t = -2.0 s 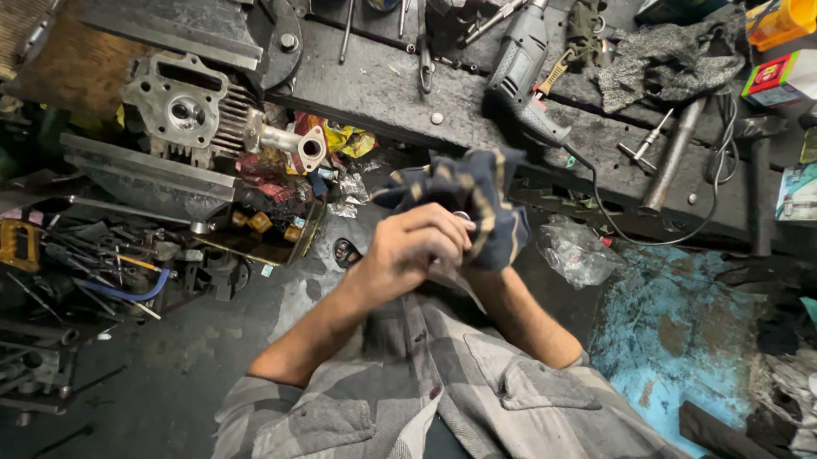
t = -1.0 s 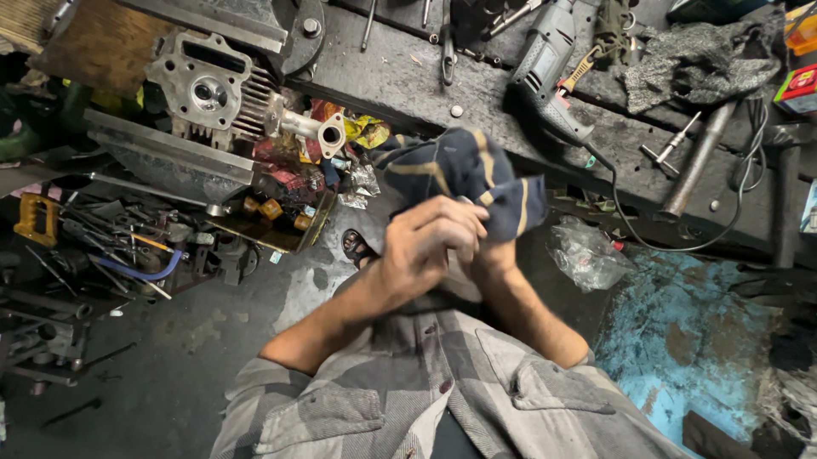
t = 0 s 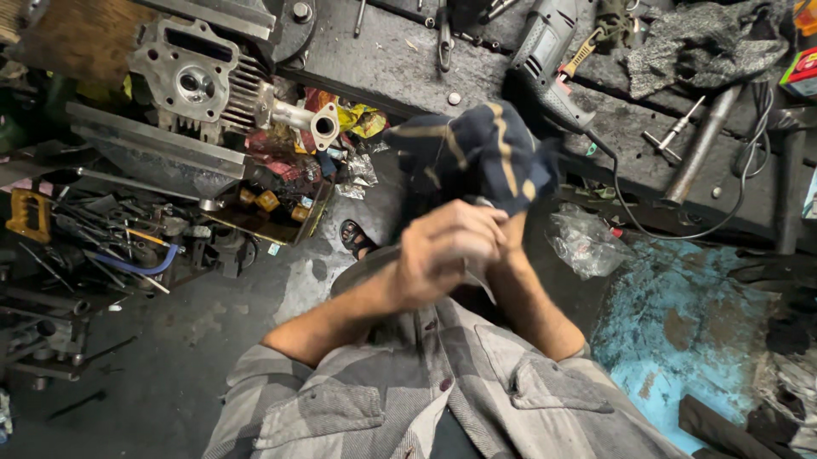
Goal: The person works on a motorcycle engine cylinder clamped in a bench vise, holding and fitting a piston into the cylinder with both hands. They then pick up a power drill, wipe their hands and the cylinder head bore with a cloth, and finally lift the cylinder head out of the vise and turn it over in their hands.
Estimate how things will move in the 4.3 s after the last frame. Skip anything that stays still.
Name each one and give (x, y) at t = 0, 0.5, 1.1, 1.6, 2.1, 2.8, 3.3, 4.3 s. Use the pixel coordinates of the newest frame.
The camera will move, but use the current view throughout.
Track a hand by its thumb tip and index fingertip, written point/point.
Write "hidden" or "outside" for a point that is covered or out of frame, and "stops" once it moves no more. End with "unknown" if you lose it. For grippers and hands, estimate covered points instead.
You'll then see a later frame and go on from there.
dark blue cloth with tan stripes: (475, 156) (483, 165) (502, 187) (513, 230) (481, 236) (330, 188) (337, 176) (343, 260)
small metal engine valve: (483, 205) (481, 160) (321, 12) outside stops
left hand: (480, 253)/(490, 245) (480, 197)/(484, 190) (328, 116)/(372, 85) outside (403, 203)/(431, 189) (329, 197)/(369, 195) (317, 199)/(365, 201) (305, 255)/(306, 249)
right hand: (484, 186)/(488, 166) (479, 181)/(478, 158) (522, 168)/(511, 146) (525, 207)/(519, 172) (464, 226)/(463, 172) (263, 90)/(253, 79) (291, 88)/(297, 88) (370, 262)/(356, 261)

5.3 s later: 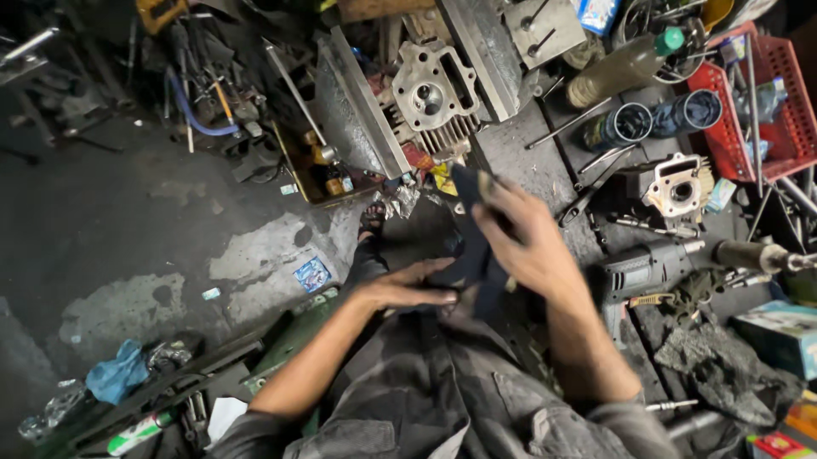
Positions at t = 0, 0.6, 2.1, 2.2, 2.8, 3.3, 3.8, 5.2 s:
dark blue cloth with tan stripes: (475, 252) (473, 219) (454, 277) (459, 276) (462, 271) (436, 221) (462, 210) (458, 216)
left hand: (451, 300)/(459, 268) (446, 268)/(456, 251) (387, 302)/(432, 265) (395, 313)/(434, 290) (420, 322)/(451, 306) (433, 278)/(468, 270) (430, 260)/(461, 269) (421, 258)/(446, 250)
right hand: (483, 210)/(481, 192) (473, 150)/(451, 142) (441, 345)/(421, 310) (447, 345)/(435, 302) (508, 207)/(489, 214) (443, 179)/(438, 135) (495, 165)/(461, 144) (480, 149)/(469, 128)

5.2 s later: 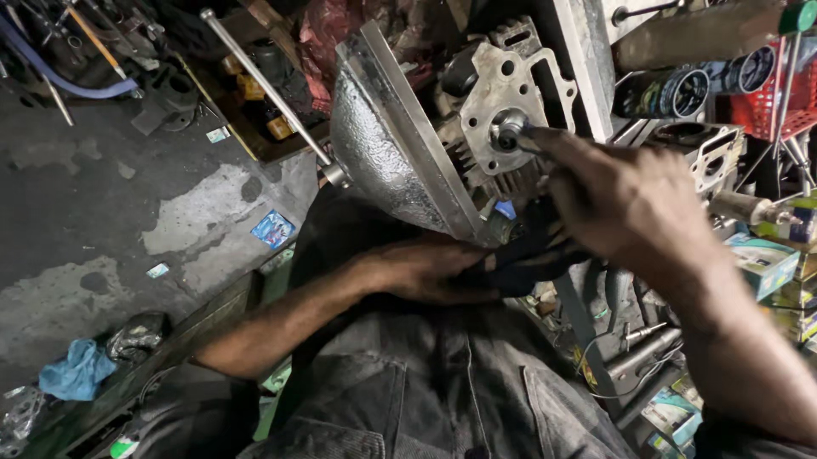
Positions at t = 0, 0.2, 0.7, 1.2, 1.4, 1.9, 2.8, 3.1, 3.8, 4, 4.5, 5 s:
dark blue cloth with tan stripes: (530, 255) (522, 268) (518, 261) (508, 254) (505, 261) (556, 230) (634, 336) (518, 263) (519, 266) (541, 251) (545, 269) (518, 265)
left hand: (487, 301)/(500, 275) (488, 304)/(494, 279) (491, 308)/(504, 277) (466, 304)/(465, 263) (473, 305)/(477, 263) (467, 314)/(485, 271) (527, 385)/(535, 308) (551, 325)/(541, 291) (531, 310)/(516, 266) (536, 301)/(538, 251) (524, 316)/(538, 278) (505, 346)/(525, 263)
right hand: (566, 179)/(544, 142) (546, 176)/(522, 134) (558, 192)/(524, 155) (577, 178)/(537, 144) (571, 173)/(552, 147) (631, 190)/(630, 196) (634, 337)/(641, 308) (540, 214)/(534, 177) (543, 189)/(531, 146) (549, 195)/(523, 164) (556, 208)/(566, 207) (551, 231)/(534, 213)

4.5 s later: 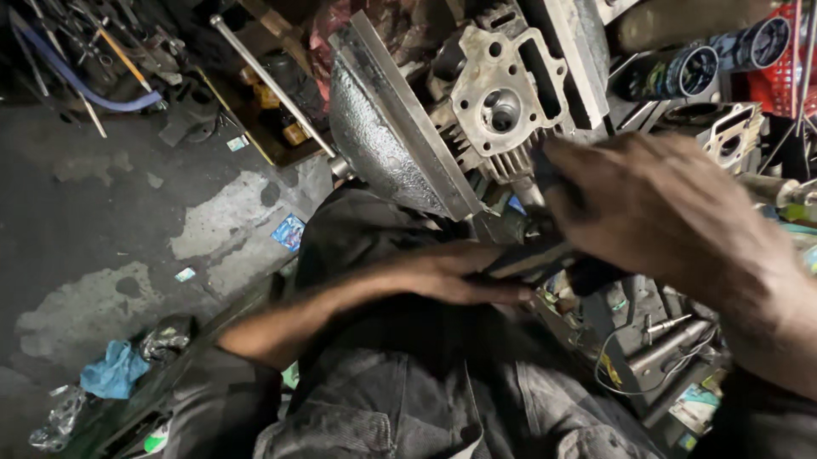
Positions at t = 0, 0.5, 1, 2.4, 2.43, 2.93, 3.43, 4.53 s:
dark blue cloth with tan stripes: (551, 255) (526, 252) (523, 224) (569, 245) (566, 239) (615, 156) stops
small metal engine valve: hidden hidden hidden outside outside outside hidden (500, 131)
left hand: (528, 298)/(543, 263) (509, 328)/(529, 248) (495, 306)/(510, 263) (617, 316)/(603, 269) (621, 309)/(603, 260) (517, 291)/(523, 277) (478, 277)/(485, 264) (440, 236)/(468, 207)
right hand: (554, 188)/(565, 187) (552, 212)/(535, 196) (551, 148)/(532, 127) (611, 281)/(631, 244) (616, 274)/(636, 240) (698, 33)/(712, 12) outside (517, 127)/(506, 115)

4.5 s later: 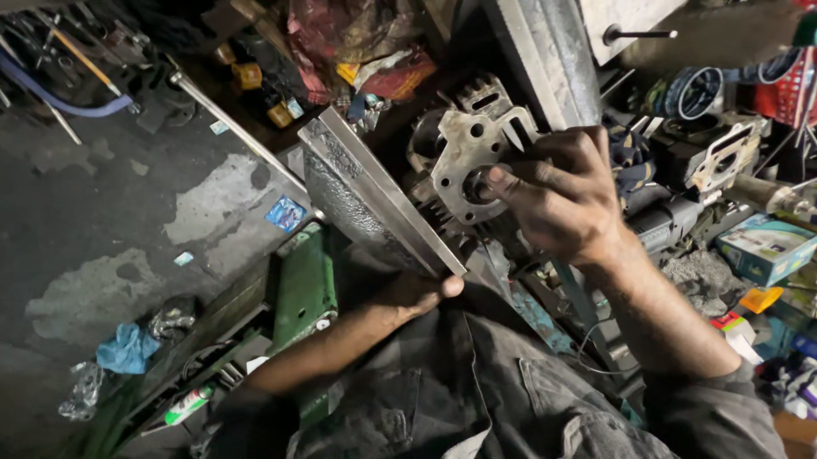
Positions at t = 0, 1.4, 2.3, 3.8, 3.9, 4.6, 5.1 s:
small metal engine valve: (486, 186) (471, 157) hidden (454, 94) (465, 124) (473, 120) (450, 91)
left hand: (428, 269)/(457, 233) (446, 246)/(452, 189) (437, 213)/(450, 176) (467, 189)/(466, 181) (466, 190)/(464, 182) (461, 179)/(461, 173) (462, 186)/(457, 180)
right hand: (505, 182)/(492, 181) (522, 204)/(483, 188) (538, 195)/(507, 182) (534, 199)/(531, 137) (526, 202)/(504, 164) (525, 236)/(485, 217) (528, 230)/(493, 207)

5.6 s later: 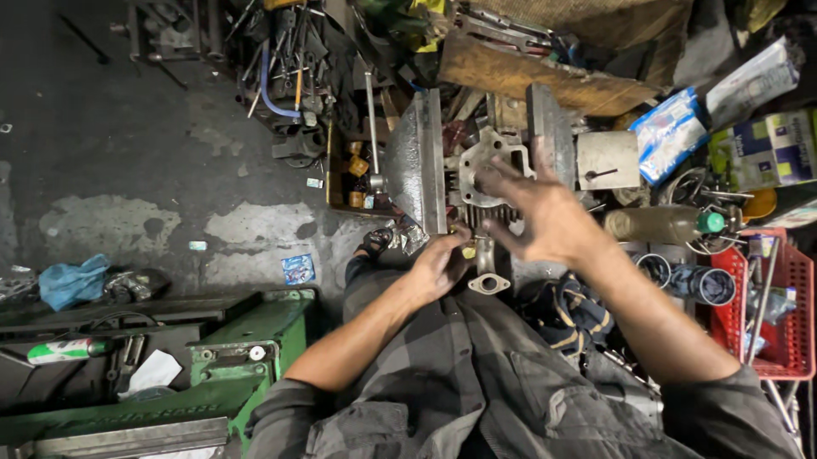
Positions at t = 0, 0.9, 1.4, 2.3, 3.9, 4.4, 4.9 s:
small metal engine valve: (486, 179) (476, 185) (472, 188) (478, 189) hidden hidden (622, 154)
left hand: (463, 238)/(468, 234) (457, 245)/(456, 246) (452, 245)/(450, 244) (458, 247)/(459, 247) (478, 255)/(479, 248) (462, 244)/(474, 239) (393, 244)/(391, 230)
right hand: (499, 214)/(491, 147) (493, 217)/(503, 149) (505, 204)/(483, 140) (573, 164)/(609, 88) (510, 147)/(514, 101) (644, 138)/(641, 118) unknown

